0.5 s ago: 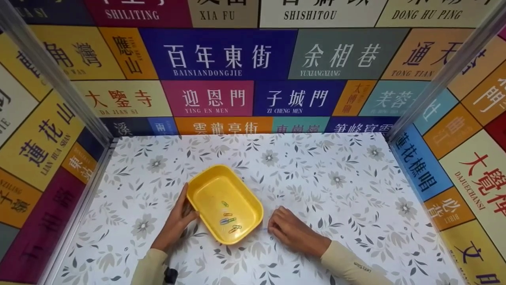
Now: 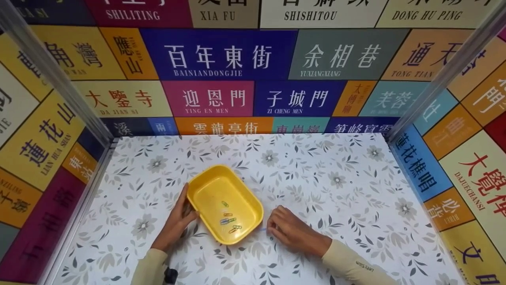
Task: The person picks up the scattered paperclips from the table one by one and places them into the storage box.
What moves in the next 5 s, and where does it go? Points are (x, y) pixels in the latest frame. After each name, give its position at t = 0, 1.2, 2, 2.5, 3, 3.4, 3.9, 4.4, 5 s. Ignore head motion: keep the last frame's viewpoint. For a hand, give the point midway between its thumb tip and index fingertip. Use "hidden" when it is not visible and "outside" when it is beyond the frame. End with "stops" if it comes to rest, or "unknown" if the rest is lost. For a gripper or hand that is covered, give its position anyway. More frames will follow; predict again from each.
light purple paperclip: hidden (259, 227) (252, 220) (245, 214) (241, 209) (235, 208) (229, 211) (225, 211) (222, 214)
right hand: (274, 225) (268, 220) (261, 215) (256, 209) (252, 204) (246, 203) (240, 204) (235, 206) (230, 209)

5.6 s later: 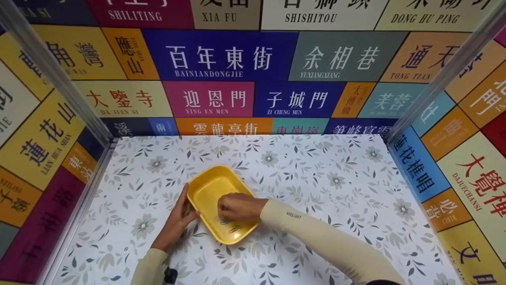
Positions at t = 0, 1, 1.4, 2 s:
right hand: (225, 211) (227, 210) (236, 203) (251, 199)

